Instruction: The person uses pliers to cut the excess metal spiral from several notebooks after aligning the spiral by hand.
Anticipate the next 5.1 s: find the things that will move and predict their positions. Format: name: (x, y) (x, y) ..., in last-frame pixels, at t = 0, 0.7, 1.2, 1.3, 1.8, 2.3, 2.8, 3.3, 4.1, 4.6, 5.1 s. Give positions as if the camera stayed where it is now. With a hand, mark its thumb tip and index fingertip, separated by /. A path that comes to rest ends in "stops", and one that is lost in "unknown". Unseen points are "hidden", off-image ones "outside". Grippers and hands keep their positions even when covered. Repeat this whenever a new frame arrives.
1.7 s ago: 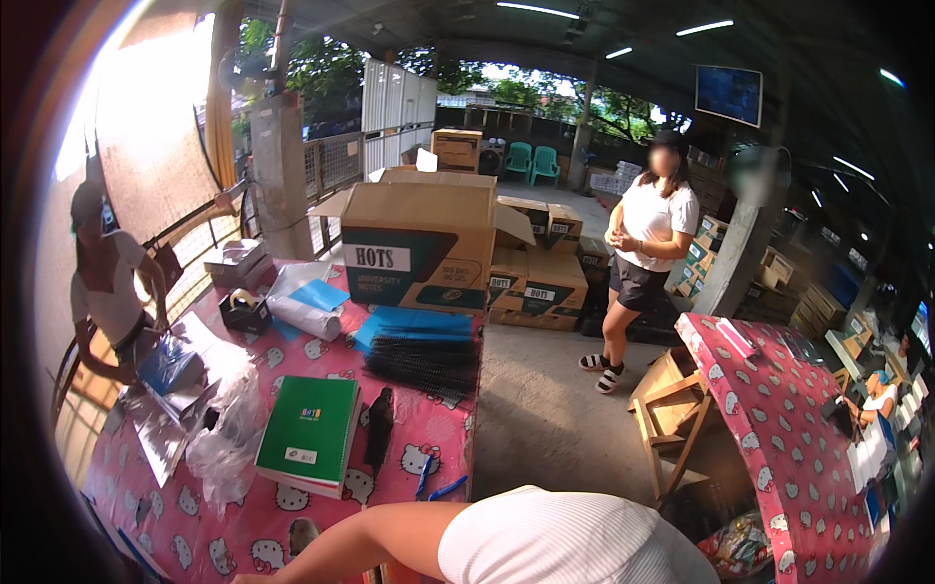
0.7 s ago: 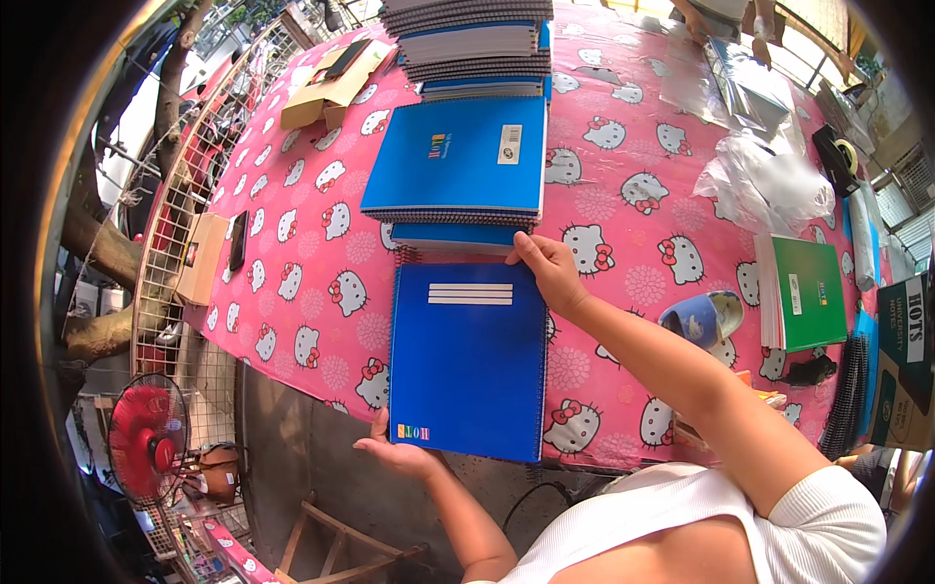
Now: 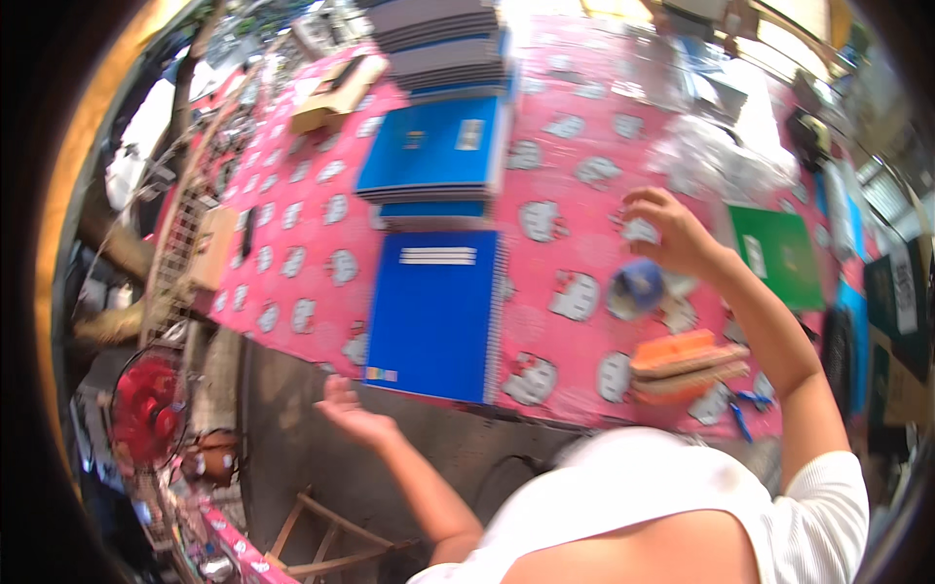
green notebook: (774, 255) (775, 253) (752, 315) (769, 302) (722, 316) (702, 304) (678, 308) (686, 317) (725, 374) (722, 372) (723, 394)
black spiral coil: hidden hidden hidden hidden hidden hidden hidden hidden (829, 336) (841, 351) (839, 377)
left hand: (318, 401)/(332, 375) (666, 383)/(671, 372) (740, 354)/(745, 335) (744, 369)/(746, 359) (739, 350)/(717, 338) (696, 321)/(655, 289) (678, 334)/(583, 287) (643, 306)/(607, 305) (761, 376)/(767, 357) (768, 365)/(765, 350) (747, 428)/(757, 412)
right hand: (630, 247)/(628, 223) (737, 291)/(729, 272) (794, 351)/(808, 323) (790, 327)/(806, 290) (682, 355)/(684, 318) (685, 343)/(685, 318) (690, 334)/(687, 320) (697, 332)/(694, 318) (808, 332)/(810, 331) (825, 327)/(832, 310) (788, 403)/(786, 393)

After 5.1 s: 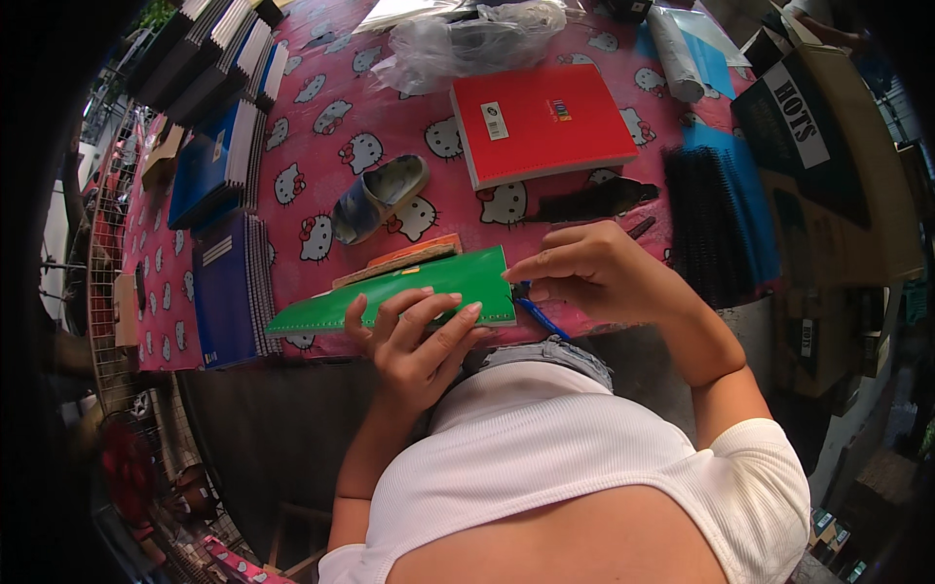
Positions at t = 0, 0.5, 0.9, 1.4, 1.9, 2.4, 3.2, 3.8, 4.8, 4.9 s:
green notebook: (394, 295) (393, 297) (395, 261) (425, 264) (384, 289) (470, 256) (365, 276) (365, 278) (379, 287) (370, 296)
black spiral coil: (637, 231) (643, 229) (648, 227) (638, 235) (626, 262) (590, 266) (616, 262) (631, 263) (605, 285) (590, 293)
left hand: (480, 330)/(475, 307) (488, 329)/(473, 305) (464, 251)/(455, 227) (438, 270)/(439, 245) (425, 266)/(425, 254) (390, 277)/(379, 242) (395, 267)/(388, 235) (451, 283)/(453, 248) (475, 298)/(467, 273) (462, 307)/(452, 284)
right hand: (542, 286)/(511, 273) (551, 285)/(518, 297) (518, 241)/(514, 220) (483, 265)/(488, 240) (481, 286)/(481, 269) (443, 297)/(458, 285) (439, 287)/(449, 268) (481, 282)/(484, 266) unknown

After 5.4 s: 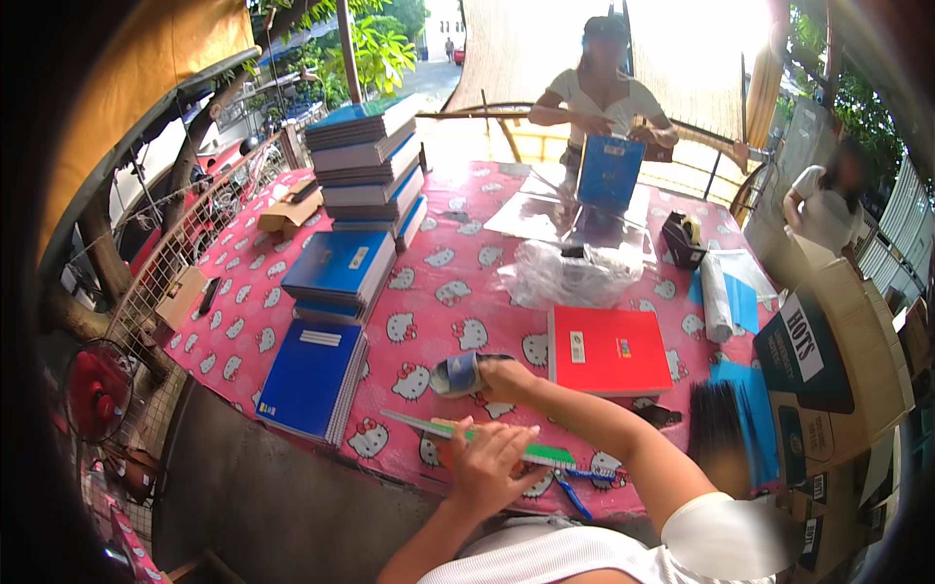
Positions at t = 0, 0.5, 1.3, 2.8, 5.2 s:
green notebook: (482, 441) (481, 426) (494, 434) (489, 421) (314, 326)
blue slipper: (470, 375) (610, 399) (580, 362) (472, 377) (485, 385)
black spiral coil: (606, 476) (583, 433) (547, 422) (499, 414) (244, 290)
left hand: (542, 465)/(532, 437) (551, 439)/(533, 428) (501, 428)/(479, 409) (439, 407)/(414, 382) (227, 373)/(237, 368)
right hand: (488, 395)/(481, 374) (597, 417)/(584, 381) (563, 405)/(547, 375) (497, 394)/(472, 360) (579, 493)/(595, 477)

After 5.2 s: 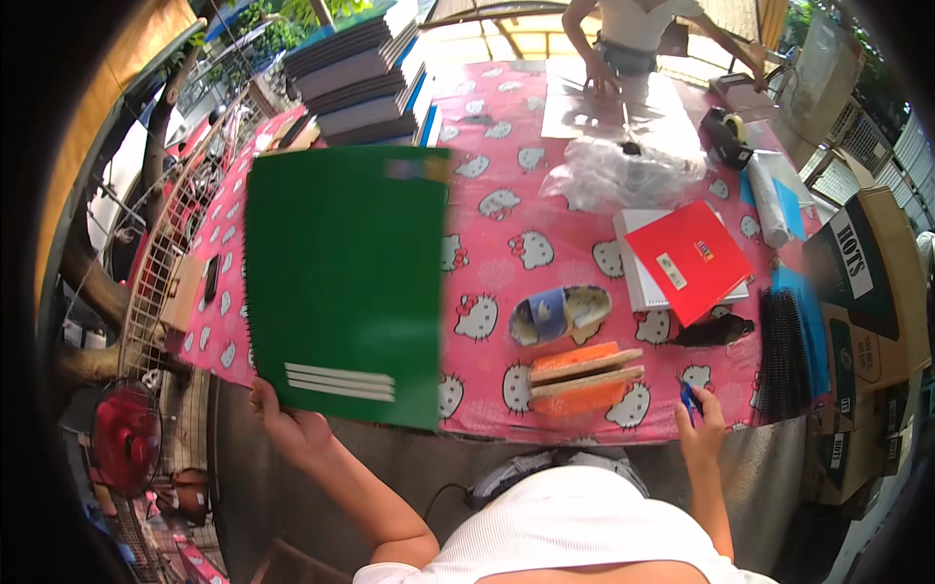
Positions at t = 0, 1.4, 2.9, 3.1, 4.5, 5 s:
green notebook: (348, 285) (530, 378) stops
red notebook: (690, 260) (692, 250) (691, 249) (691, 248) (731, 224) (692, 233)
black spiral coil: (247, 270) (407, 344) stops
left hand: (257, 384)/(267, 372) (474, 368)/(440, 333) (574, 369)/(590, 338) (576, 369)/(592, 337) (641, 232)/(636, 194) (659, 221)/(646, 196)
right hand: (677, 415)/(691, 396) (655, 301)/(657, 292) (628, 300)/(623, 295) (628, 300)/(624, 295) (663, 255)/(646, 225) (725, 259)/(733, 241)

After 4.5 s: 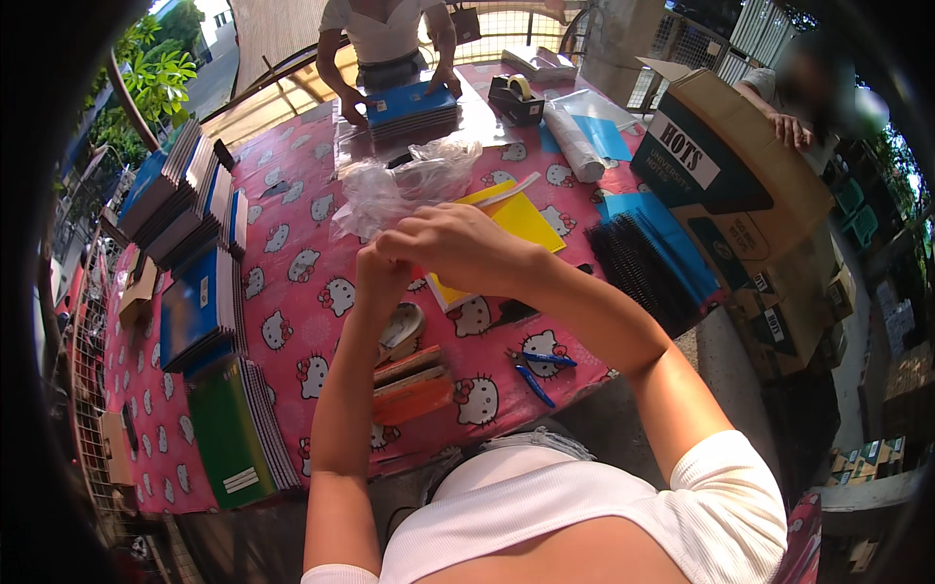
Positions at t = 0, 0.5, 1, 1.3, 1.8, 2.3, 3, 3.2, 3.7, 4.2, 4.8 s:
red notebook: (489, 197) (476, 220) (478, 217) (389, 347) (379, 344) (429, 363) (435, 357) (449, 355) (378, 367) (383, 366) (404, 394)
black spiral coil: hidden hidden hidden hidden hidden hidden (639, 271) (625, 280) (566, 341) (505, 339) (561, 312)
left hand: (414, 244)/(394, 212) (435, 224)/(418, 205) (417, 240)/(409, 228) (310, 382)/(296, 356) (314, 384)/(278, 355) (439, 352)/(433, 325) (447, 336)/(442, 328) (459, 337)/(449, 329) (454, 345)/(446, 338) (467, 358)/(455, 350) (479, 415)/(470, 399)
right hand: (426, 260)/(391, 242) (536, 226)/(538, 205) (530, 252)/(532, 234) (466, 356)/(464, 326) (454, 363)/(448, 339) (499, 344)/(501, 330) (606, 243)/(606, 238) (583, 244)/(587, 244) (470, 328)/(479, 316) (503, 342)/(488, 325) (513, 394)/(499, 391)

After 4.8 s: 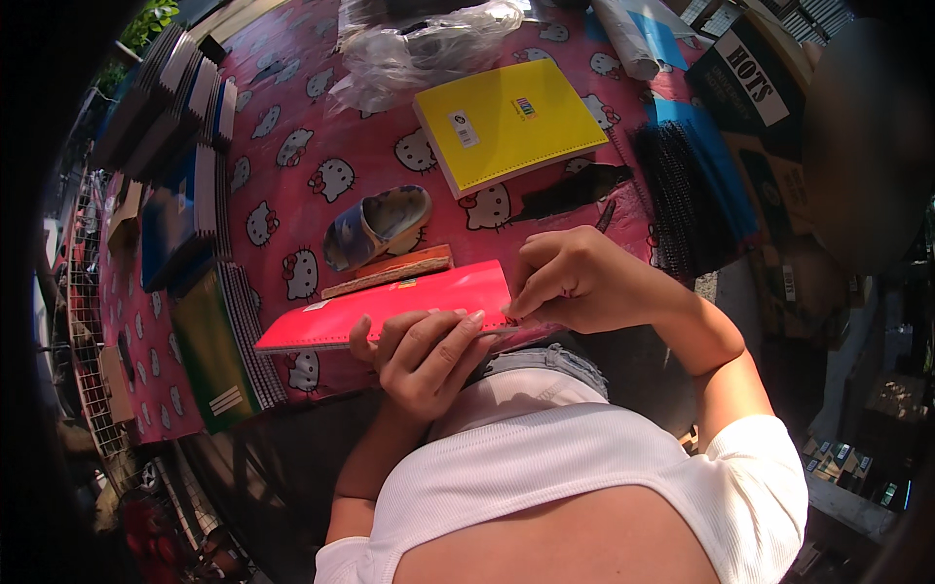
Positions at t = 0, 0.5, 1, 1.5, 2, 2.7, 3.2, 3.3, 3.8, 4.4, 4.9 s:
red notebook: (392, 310) (386, 299) (376, 281) (371, 284) (365, 298) (365, 303) (367, 290) (358, 285) (356, 280) (372, 286) (385, 282)
blue slipper: (377, 226) (377, 226) (377, 226) (377, 226) (377, 226) (366, 229) (505, 182) (544, 134) (522, 182) (454, 176) (457, 151)
black spiral coil: (602, 222) (627, 221) (548, 251) (515, 251) (490, 262) (553, 243) (565, 240) (552, 228) (494, 245) (536, 240) (525, 239)
left hand: (484, 338)/(474, 319) (480, 317)/(473, 297) (469, 273)/(459, 254) (468, 270)/(459, 256) (472, 278)/(461, 262) (478, 290)/(447, 253) (474, 260)/(440, 261) (470, 260)/(438, 258) (440, 254)/(403, 227) (420, 275)/(383, 263) (403, 280)/(361, 271)
right hand: (529, 318)/(512, 314) (535, 317)/(523, 310) (533, 249)/(514, 210) (518, 259)/(503, 237) (491, 271)/(497, 241) (414, 214)/(413, 197) (509, 212)/(472, 173) (513, 208)/(481, 169) (493, 200)/(456, 159) (483, 218)/(441, 190) (463, 222)/(418, 188)

